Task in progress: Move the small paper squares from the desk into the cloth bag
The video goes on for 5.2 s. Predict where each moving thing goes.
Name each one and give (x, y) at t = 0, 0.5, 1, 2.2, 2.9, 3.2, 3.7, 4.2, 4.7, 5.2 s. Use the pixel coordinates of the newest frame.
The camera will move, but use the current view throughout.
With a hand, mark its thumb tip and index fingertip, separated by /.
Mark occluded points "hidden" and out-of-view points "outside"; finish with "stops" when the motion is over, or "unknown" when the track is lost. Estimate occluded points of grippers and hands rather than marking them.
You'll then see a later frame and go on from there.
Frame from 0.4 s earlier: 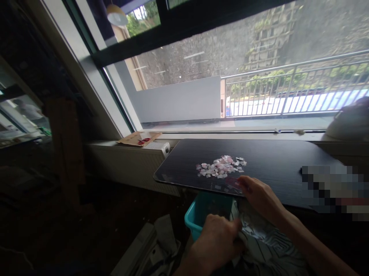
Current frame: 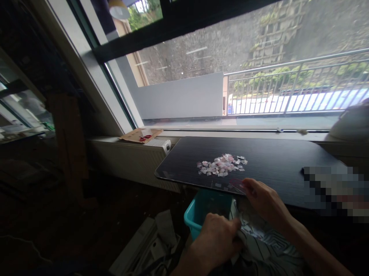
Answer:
red transparent protractor: (236, 186) (223, 187) (246, 174) (257, 166) (251, 170) (248, 171) (246, 173) (240, 178) (265, 173) (257, 175)
striped cloth bag: (265, 241) (263, 243) (258, 237) (254, 233) (255, 232) (255, 234) (254, 234) (274, 246) (270, 243) (271, 243)
teal plastic basin: (208, 212) (207, 213) (205, 215) (207, 211) (207, 212) (207, 212) (205, 212) (218, 211) stops
left hand: (242, 243)/(235, 233) (240, 243)/(234, 232) (235, 246)/(231, 234) (230, 245)/(230, 234) (232, 243)/(231, 237) (232, 243)/(231, 237) (233, 243)/(230, 238) (248, 244)/(243, 236) (244, 247)/(241, 240) (243, 247)/(240, 240)
right hand: (245, 188)/(241, 185) (233, 187)/(228, 185) (252, 174)/(249, 170) (262, 170)/(260, 162) (259, 172)/(256, 164) (256, 174)/(251, 165) (254, 174)/(250, 166) (248, 179)/(242, 173) (268, 178)/(265, 169) (265, 182)/(260, 172)

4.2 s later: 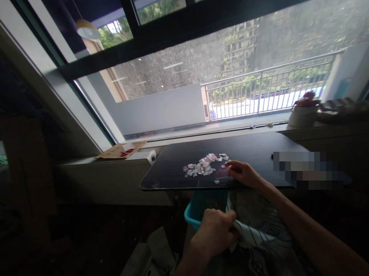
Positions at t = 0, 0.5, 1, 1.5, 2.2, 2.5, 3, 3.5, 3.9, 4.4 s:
red transparent protractor: (223, 172) (243, 163) (237, 167) (228, 176) (240, 156) (241, 158) (241, 160) (239, 162) stops
striped cloth bag: (258, 227) (255, 226) (256, 225) (258, 230) (249, 225) stops
teal plastic basin: (206, 209) (205, 209) (205, 209) (205, 210) (200, 212) stops
left hand: (237, 233)/(232, 227) (234, 237)/(230, 231) (233, 237)/(230, 231) (233, 236)/(231, 230) (230, 246)/(227, 236) (229, 244)/(227, 234) stops
right hand: (229, 172)/(224, 168) (246, 167)/(242, 160) (243, 171)/(239, 164) (234, 180)/(228, 174) (245, 160)/(244, 158) (245, 161)/(244, 159) (246, 162)/(244, 160) stops

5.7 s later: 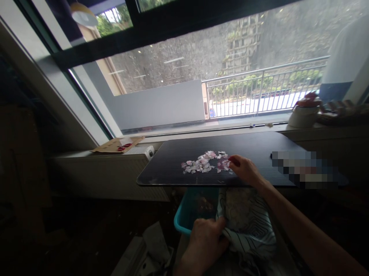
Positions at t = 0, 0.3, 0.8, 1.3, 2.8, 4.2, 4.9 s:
red transparent protractor: (226, 164) (217, 162) (234, 169) (231, 170) (238, 176) (236, 165) (230, 165)
striped cloth bag: (246, 222) (246, 221) (254, 221) (266, 228) (268, 230) (263, 227) (263, 226)
teal plastic basin: (197, 209) (197, 210) (203, 208) (210, 207) stops
left hand: (224, 239)/(223, 233) (225, 240)/(223, 232) (232, 234)/(229, 229) (242, 235)/(238, 228) (242, 235)/(237, 228) (239, 237)/(235, 229) (239, 237)/(235, 229)
right hand: (231, 164)/(227, 160) (225, 162)/(221, 159) (244, 168)/(239, 163) (237, 172)/(234, 169) (245, 177)/(243, 175) (243, 167)/(240, 165) (239, 165)/(236, 163)

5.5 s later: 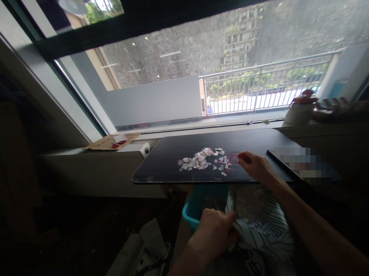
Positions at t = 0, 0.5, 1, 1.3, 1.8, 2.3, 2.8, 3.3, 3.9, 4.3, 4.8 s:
red transparent protractor: (234, 159) (231, 161) (228, 164) (227, 165) (232, 171) (229, 169) (234, 176) (234, 172) (237, 161) (243, 159) (243, 162)
striped cloth bag: (259, 223) (259, 224) (259, 223) (260, 224) (263, 226) (268, 228) (268, 228) (267, 228) (258, 222) stops
right hand: (240, 161)/(237, 158) (237, 162)/(234, 159) (237, 165)/(234, 164) (234, 165)/(231, 165) (240, 172)/(238, 171) (237, 172)/(234, 171) (242, 176)/(240, 175) (240, 174)/(239, 173) (244, 163)/(242, 162) (249, 161)/(247, 159) (251, 163)/(248, 161)

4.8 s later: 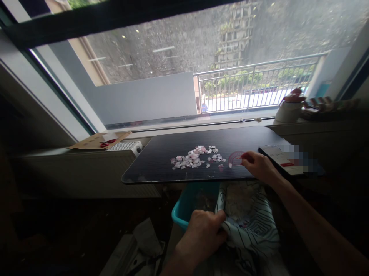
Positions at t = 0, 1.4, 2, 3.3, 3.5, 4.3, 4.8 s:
red transparent protractor: (236, 159) (237, 161) (220, 170) (218, 161) (215, 160) (217, 161) (218, 160)
striped cloth bag: (248, 219) (251, 218) (256, 222) (247, 219) (247, 221) (246, 221) (241, 219)
left hand: (224, 233)/(221, 228) (227, 229)/(224, 222) (231, 229)/(227, 221) (225, 232)/(221, 225) (223, 241)/(220, 233) (223, 242)/(221, 233) (215, 232)/(214, 228)
right hand: (243, 160)/(241, 158) (244, 163)/(241, 161) (229, 170)/(227, 169) (223, 163)/(222, 161) (222, 161)/(219, 159) (227, 161)/(224, 157) (228, 161)/(224, 158)

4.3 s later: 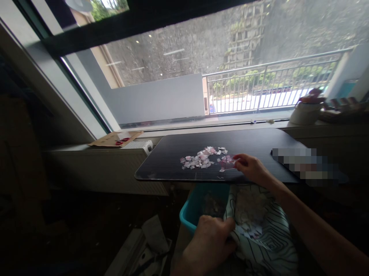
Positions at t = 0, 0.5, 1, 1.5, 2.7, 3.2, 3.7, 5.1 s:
red transparent protractor: (227, 162) (228, 161) (244, 170) (232, 158) (220, 170) (219, 172) (225, 169) (220, 162)
left hand: (233, 244)/(231, 235) (225, 233)/(223, 229) (226, 233)/(224, 229) (231, 236)/(228, 229) stops
right hand: (238, 163)/(234, 158) (239, 163)/(235, 160) (252, 168)/(248, 166) (239, 157)/(236, 157) (229, 170)/(225, 169) (227, 173)/(224, 172) (233, 170)/(230, 168) (227, 163)/(224, 162)

